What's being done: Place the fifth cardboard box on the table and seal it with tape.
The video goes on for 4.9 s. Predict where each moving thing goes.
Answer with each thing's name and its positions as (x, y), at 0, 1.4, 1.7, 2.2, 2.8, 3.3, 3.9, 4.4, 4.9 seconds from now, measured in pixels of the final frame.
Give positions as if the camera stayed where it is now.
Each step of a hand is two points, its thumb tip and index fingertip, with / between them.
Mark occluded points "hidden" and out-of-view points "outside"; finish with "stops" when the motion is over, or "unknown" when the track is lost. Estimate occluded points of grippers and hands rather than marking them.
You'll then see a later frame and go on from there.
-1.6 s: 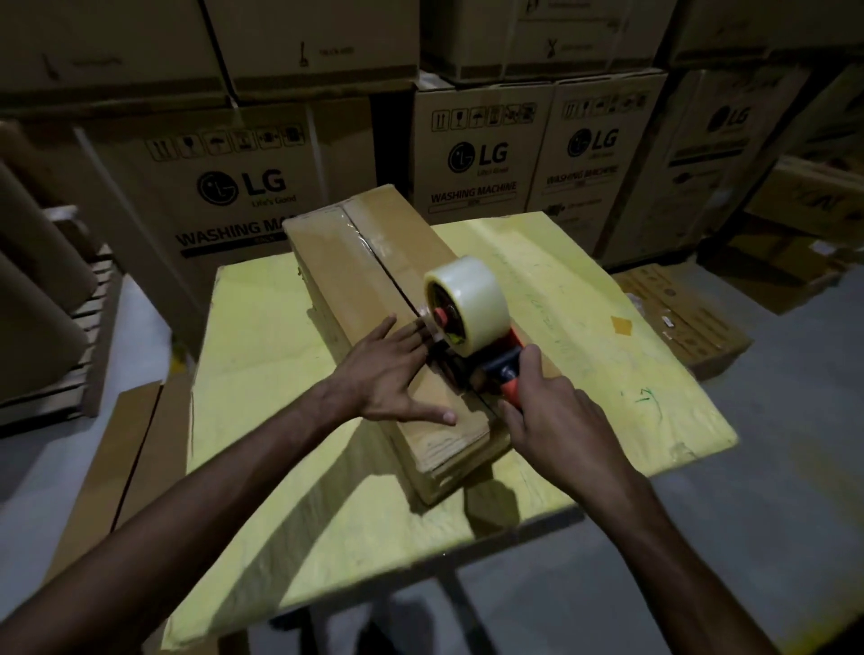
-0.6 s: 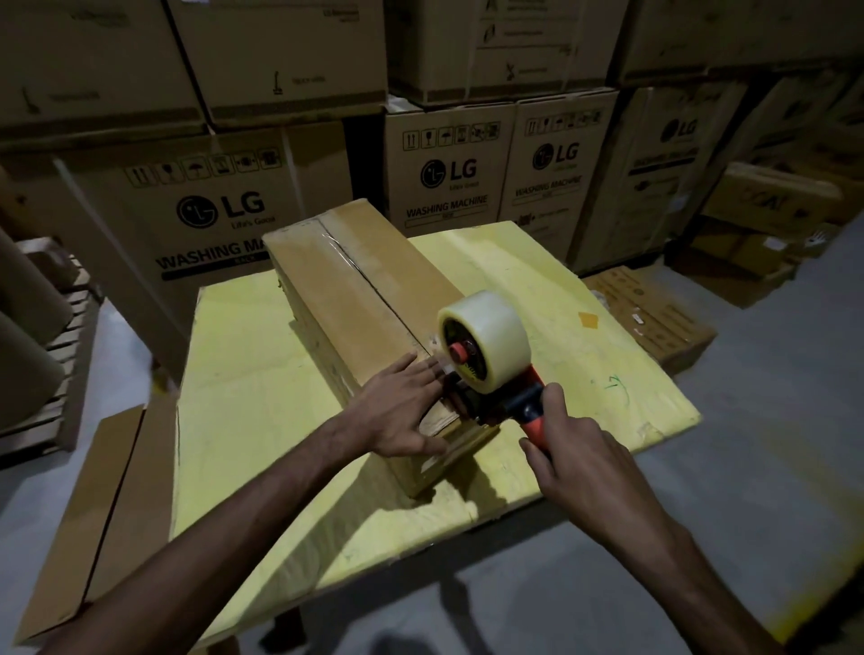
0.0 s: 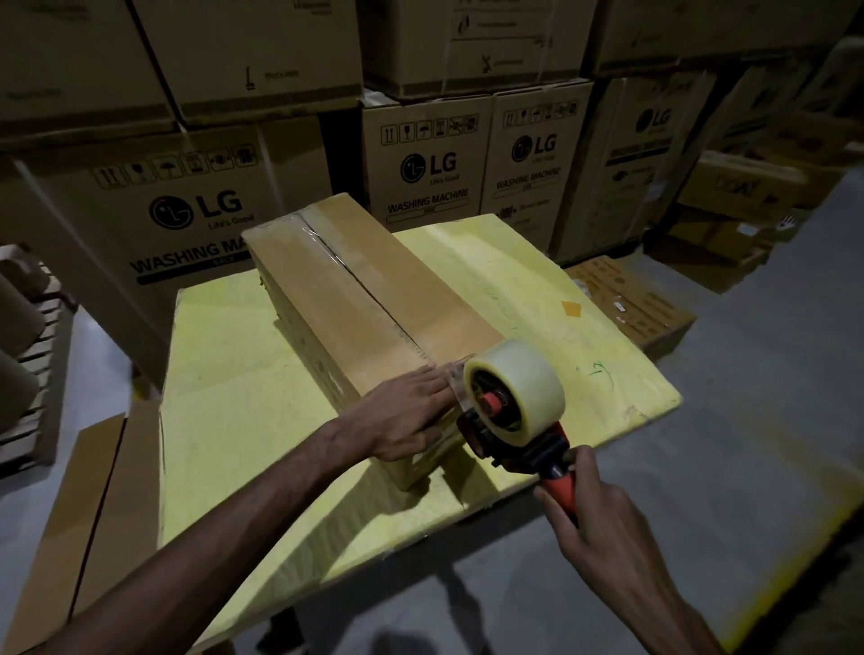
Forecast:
red tape dispenser with clear tape roll: (520, 421) (505, 465) (489, 492) (491, 503) (506, 542) (573, 514) (552, 441) (567, 328) (535, 287)
left hand: (439, 427)/(475, 376) (446, 416)/(471, 392) (448, 415)/(470, 391) (448, 418)/(474, 392) (453, 430)/(481, 391) (451, 493)/(451, 438) (441, 416)/(478, 460) (481, 380)/(496, 385) (482, 365)/(486, 361)
right hand: (533, 497)/(563, 473) (503, 491)/(513, 500) (499, 542)/(514, 512) (508, 547)/(522, 523) (511, 573)/(522, 590) (553, 527)/(549, 566) (532, 504)/(536, 491) (573, 392)/(582, 366) (551, 352)/(549, 320)

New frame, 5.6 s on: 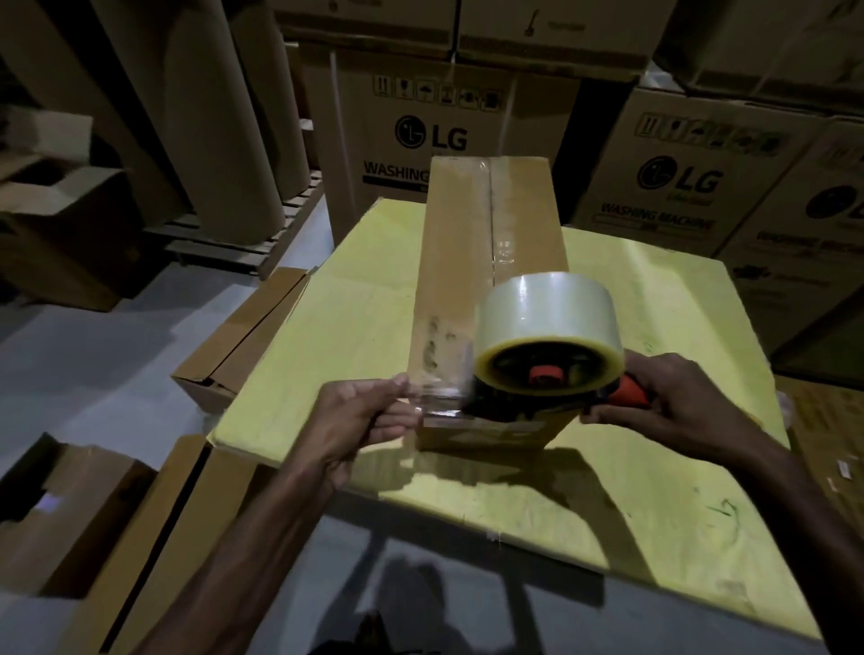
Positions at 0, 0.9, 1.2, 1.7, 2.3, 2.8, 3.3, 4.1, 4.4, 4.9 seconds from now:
long brown cardboard box: (489, 290) (489, 290) (489, 290) (489, 290) (479, 281) (484, 276) (480, 279) (475, 279) stops
red tape dispenser with clear tape roll: (547, 358) (547, 357) (543, 361) (554, 362) (457, 331) (416, 315) (475, 334) (503, 348) (566, 370) (593, 385)
left hand: (404, 378)/(415, 392) (399, 380)/(405, 393) (400, 379)/(405, 390) (418, 422)/(388, 383) (387, 383)/(375, 338) (415, 374)/(401, 329) (400, 365)/(394, 322) (467, 384)/(455, 351) (464, 394)/(463, 344) (507, 396)/(485, 348)
right hand: (591, 411)/(577, 372) (593, 410)/(595, 380) (590, 412)/(596, 382) (604, 409)/(608, 376) (517, 384)/(529, 351) (481, 376)/(499, 337) (543, 402)/(560, 362) (571, 418)/(595, 381) (631, 441)/(650, 405) (640, 445)/(666, 423)

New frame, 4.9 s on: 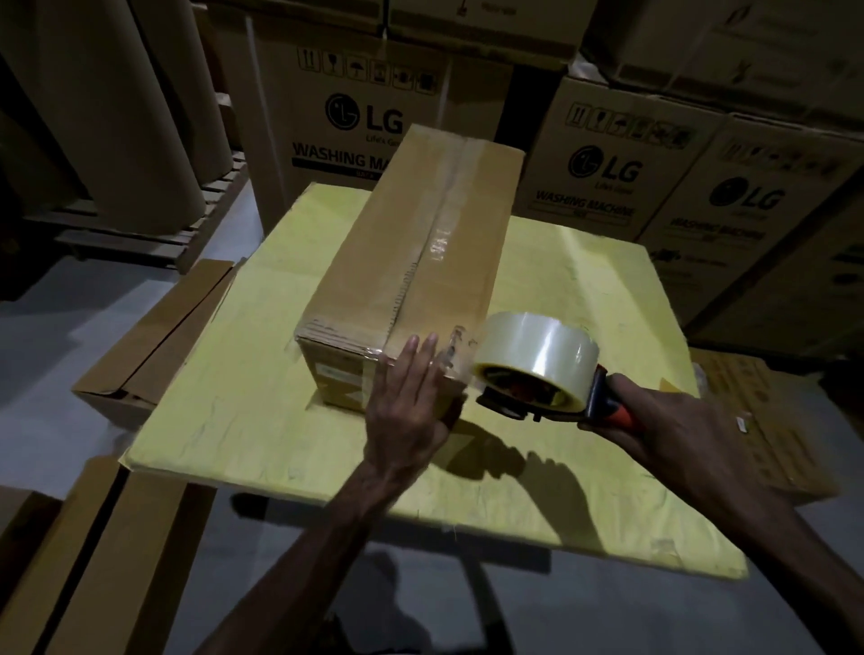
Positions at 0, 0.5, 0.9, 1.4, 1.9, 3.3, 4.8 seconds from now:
long brown cardboard box: (414, 270) (415, 259) (416, 256) (415, 250) (405, 248) (410, 249) (410, 242)
red tape dispenser with clear tape roll: (543, 375) (492, 381) (465, 399) (452, 416) (414, 442) (520, 406) (520, 406)
left hand: (457, 389)/(433, 342) (401, 361)/(396, 318) (392, 380)/(392, 317) (369, 379)/(390, 318) (360, 386)/(382, 321) (424, 400)/(427, 338) (339, 344)/(365, 280)
right hand: (588, 430)/(609, 406) (526, 448)/(556, 427) (493, 454)/(517, 436) (479, 453)/(495, 445) (420, 500)/(445, 472) (422, 378)/(416, 317) (428, 360)/(434, 297)

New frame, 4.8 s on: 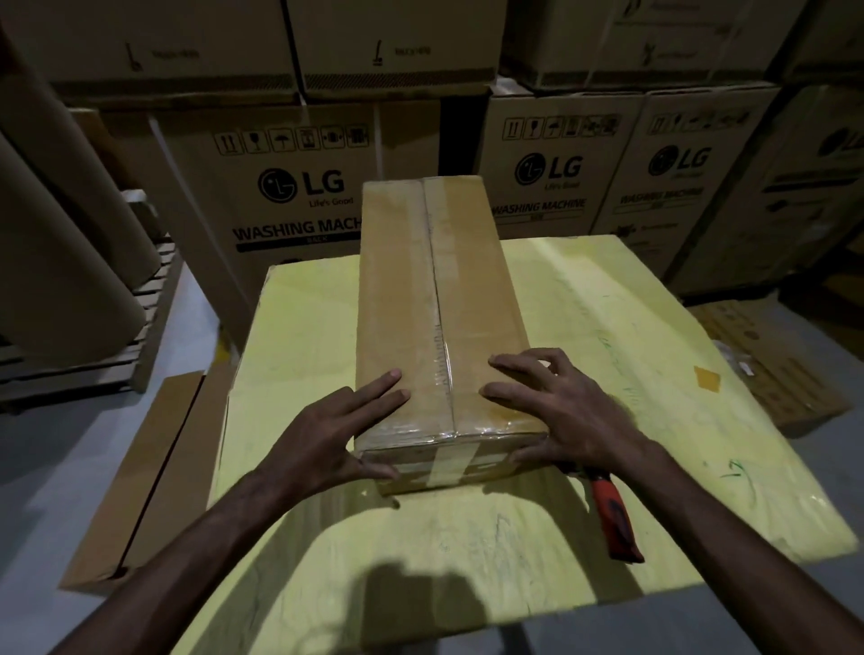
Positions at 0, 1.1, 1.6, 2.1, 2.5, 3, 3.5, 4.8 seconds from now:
long brown cardboard box: (439, 331) (439, 331) (443, 336) (445, 342) (401, 345) (391, 362) (383, 359) (382, 320)
left hand: (402, 472)/(404, 388) (462, 450)/(467, 417) (375, 457)/(380, 412) (400, 412)/(354, 369) (252, 354)/(201, 346) (377, 411)/(338, 364) (418, 412)/(387, 368) (386, 372)/(307, 332)
right hand: (501, 453)/(483, 380) (476, 439)/(465, 399) (528, 430)/(507, 396) (507, 389)/(538, 340) (294, 455)/(371, 399) (449, 380)/(460, 343) (508, 323)/(545, 274) (425, 355)/(445, 284)

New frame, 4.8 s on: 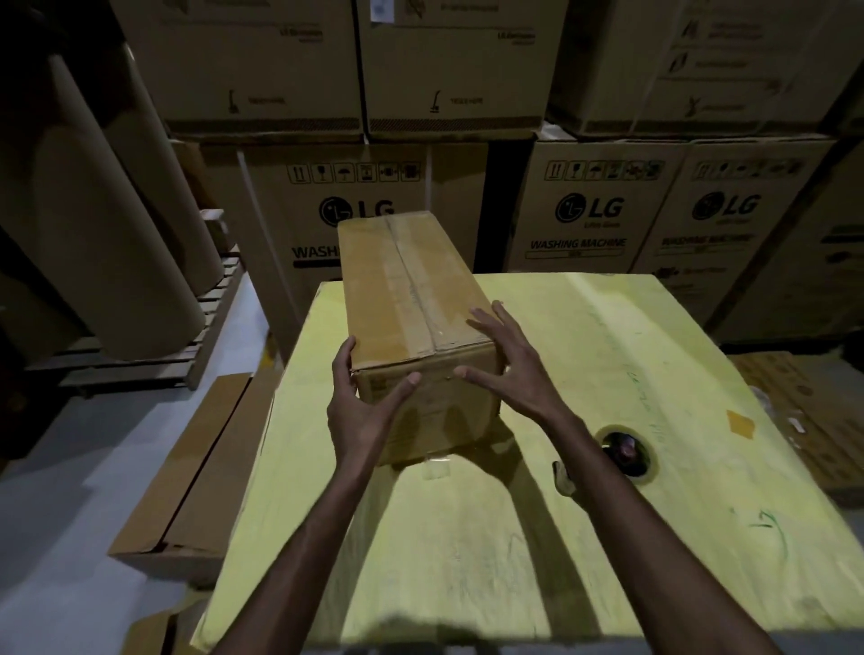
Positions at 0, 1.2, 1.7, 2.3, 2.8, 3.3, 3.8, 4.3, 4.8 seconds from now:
long brown cardboard box: (419, 331) (467, 341) stops
red tape dispenser with clear tape roll: (607, 479) (615, 480) (603, 488) (539, 510) (530, 481) (490, 409) (469, 352) (491, 324) (528, 326)
left hand: (418, 376)/(353, 335) (418, 462)/(390, 442) (488, 476)/(507, 505) (488, 514)/(499, 521) (461, 511)/(470, 501) (428, 453)/(438, 445) (413, 388)/(415, 385) (359, 356)/(356, 354) (364, 362)/(355, 362)
right hand: (454, 365)/(477, 304) (618, 513)/(633, 525) (603, 543)/(642, 549) (583, 570)/(599, 540) (566, 530)/(588, 500) (544, 438)/(566, 401) (521, 384)/(531, 345) (544, 354)/(552, 315) (576, 365)/(586, 326)

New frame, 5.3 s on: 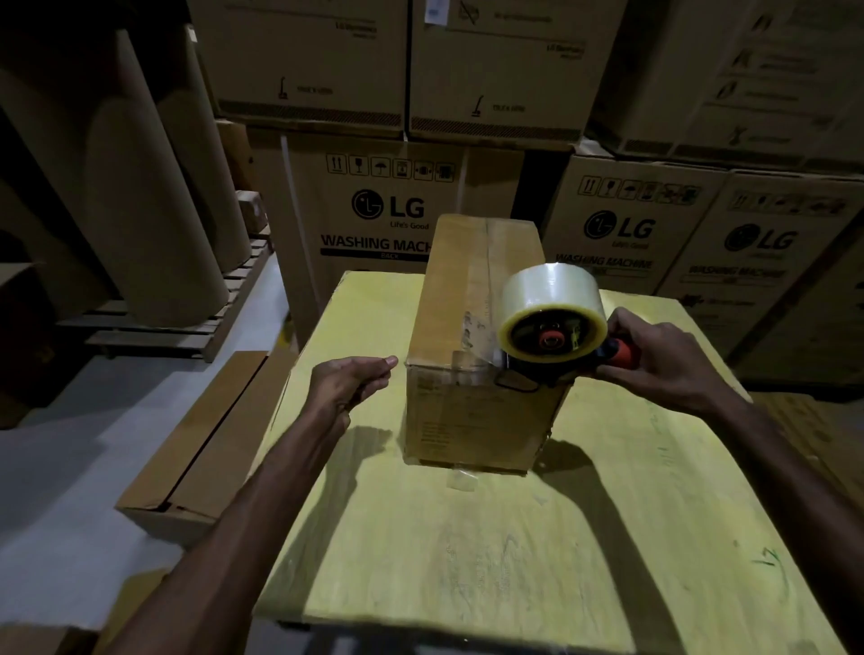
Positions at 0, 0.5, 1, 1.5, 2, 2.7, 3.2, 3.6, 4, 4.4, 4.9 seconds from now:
red tape dispenser with clear tape roll: (551, 328) (551, 375) (551, 373) (543, 372) (599, 380) (620, 389) (662, 398) (631, 422) (663, 437) (624, 449) (587, 450)
left hand: (393, 363)/(386, 365) (402, 393)/(394, 397) (392, 391)/(384, 376) (427, 382)/(403, 371) (425, 385)/(402, 374) (574, 456)/(536, 407) (556, 437)/(544, 398) (550, 439)/(545, 398) (545, 430)/(545, 397) (542, 432)/(541, 398) (516, 440)/(535, 400)
right hand: (593, 377)/(606, 343) (590, 413)/(609, 381) (588, 414)/(614, 383) (594, 410)/(601, 387) (655, 417)/(666, 398) (688, 429)/(687, 407) (720, 434)/(727, 417) (672, 454)/(673, 441) (700, 468)/(705, 453) (659, 483)/(664, 469) (609, 507)/(617, 496)

